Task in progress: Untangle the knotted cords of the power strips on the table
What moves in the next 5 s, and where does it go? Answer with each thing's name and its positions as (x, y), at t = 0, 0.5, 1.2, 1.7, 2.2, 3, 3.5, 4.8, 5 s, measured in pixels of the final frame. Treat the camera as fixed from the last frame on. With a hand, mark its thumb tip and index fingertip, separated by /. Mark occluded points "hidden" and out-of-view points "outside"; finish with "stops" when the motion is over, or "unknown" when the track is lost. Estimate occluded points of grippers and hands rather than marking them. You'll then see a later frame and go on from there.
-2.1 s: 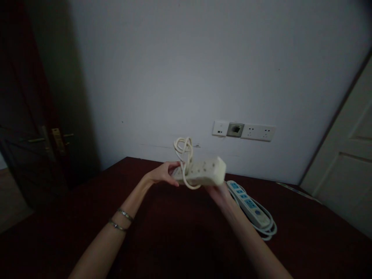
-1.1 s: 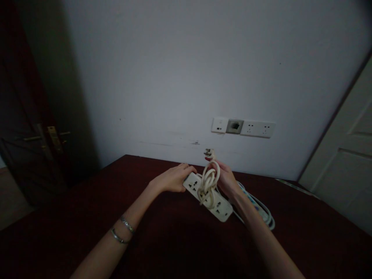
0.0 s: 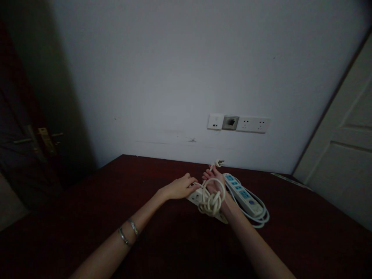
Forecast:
cream power strip with bundled cord: (209, 204) (213, 209) (200, 203) (197, 198) (199, 200) (205, 191) (205, 189) (206, 192) (207, 191)
left hand: (199, 187)/(199, 187) (201, 186)/(200, 189) (194, 177)/(190, 179) (192, 169)/(187, 174) (194, 167)/(189, 173) (194, 169)/(191, 170) (194, 171)/(189, 172) (195, 170)/(192, 170) (195, 169)/(193, 169)
right hand: (212, 163)/(210, 169) (215, 160)/(213, 160) (199, 170)/(199, 178) (196, 182)/(195, 183) (195, 181)/(191, 176) (200, 173)/(200, 168) (198, 171)/(200, 169) stops

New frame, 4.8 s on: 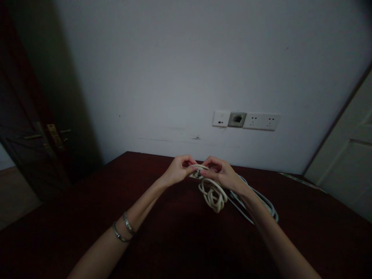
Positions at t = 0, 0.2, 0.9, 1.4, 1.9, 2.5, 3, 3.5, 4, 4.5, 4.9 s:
cream power strip with bundled cord: (212, 191) (213, 190) (214, 188) (214, 185) (209, 183) (211, 182) (214, 187) (210, 185) (210, 192) (207, 184) (206, 182)
left hand: (200, 168)/(197, 168) (200, 167)/(197, 167) (197, 167)/(198, 170) (206, 172)/(202, 163) (203, 167)/(197, 160) (198, 168)/(194, 165) (202, 176)/(195, 166) (199, 172)/(192, 164) (201, 178)/(196, 169) (200, 169)/(193, 164) (200, 169)/(194, 166)
right hand: (200, 172)/(204, 171) (201, 171)/(204, 170) (202, 169)/(205, 170) (207, 163)/(210, 165) (202, 166)/(206, 163) (204, 168)/(206, 166) (215, 163)/(210, 166) (212, 158)/(209, 159) (210, 172)/(203, 171) (202, 167)/(200, 163) (207, 167)/(202, 162)

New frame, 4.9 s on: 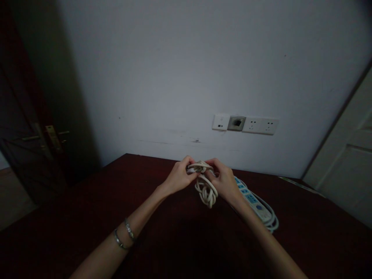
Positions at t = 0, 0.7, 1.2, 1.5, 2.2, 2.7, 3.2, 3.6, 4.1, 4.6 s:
cream power strip with bundled cord: (206, 187) (211, 188) (221, 194) (221, 192) (212, 193) (210, 188) (198, 181) (192, 174) (187, 176) (183, 177)
left hand: (200, 173)/(195, 170) (200, 169)/(198, 170) (207, 180)/(207, 175) (203, 173)/(201, 168) (200, 168)/(207, 163) (195, 164)/(201, 162) (180, 158)/(182, 157) (174, 160)/(175, 160) (167, 163)/(167, 163) (167, 169)/(167, 167)
right hand: (207, 171)/(203, 166) (212, 170)/(207, 166) (215, 166)/(217, 159) (217, 164)/(218, 161) (208, 161)/(218, 157) (208, 154)/(221, 153) (204, 166)/(205, 171) (205, 172)/(204, 173) (198, 178)/(197, 179) (194, 175)/(193, 176)

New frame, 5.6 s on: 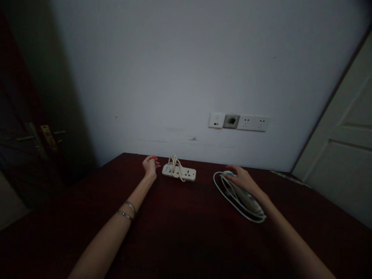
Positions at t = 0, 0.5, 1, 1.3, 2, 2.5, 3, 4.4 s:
white and blue power strip with grey cord: (244, 195) (249, 192) (250, 190) (250, 187) (280, 155) hidden hidden (274, 176)
left hand: (156, 162)/(156, 157) (179, 165)/(180, 162) (186, 174)/(189, 171) (188, 175)/(190, 172) (193, 160)/(197, 164) (206, 176)/(212, 166) (165, 135)/(168, 140) (112, 128)/(117, 131)
right hand: (226, 175)/(225, 168) (242, 197)/(239, 180) (241, 196)/(241, 183) (241, 191)/(242, 181) (251, 167)/(245, 149) (239, 181)/(225, 159) (233, 174)/(224, 168) unknown

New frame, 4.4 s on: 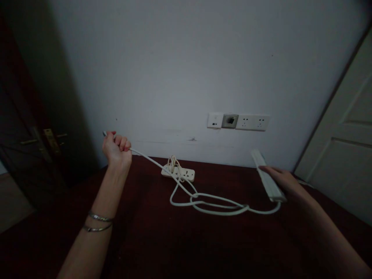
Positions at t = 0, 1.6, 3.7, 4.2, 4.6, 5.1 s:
white and blue power strip with grey cord: (267, 177) (218, 202) (219, 199) (219, 199) (219, 199) (223, 211)
left hand: (109, 131)/(114, 134) (186, 152)/(190, 156) (174, 199)/(176, 200) (175, 201)/(183, 198) (175, 208)/(177, 212) (181, 193)/(190, 188)

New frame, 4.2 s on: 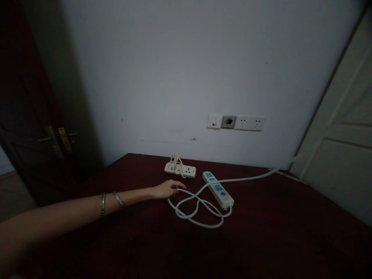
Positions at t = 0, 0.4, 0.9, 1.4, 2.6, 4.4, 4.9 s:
white and blue power strip with grey cord: (218, 191) (218, 190) (222, 197) (217, 193) stops
left hand: (178, 192)/(185, 190) (179, 198)/(180, 202) (184, 183)/(193, 180) (185, 190)/(192, 180) (161, 154)/(162, 154) unknown

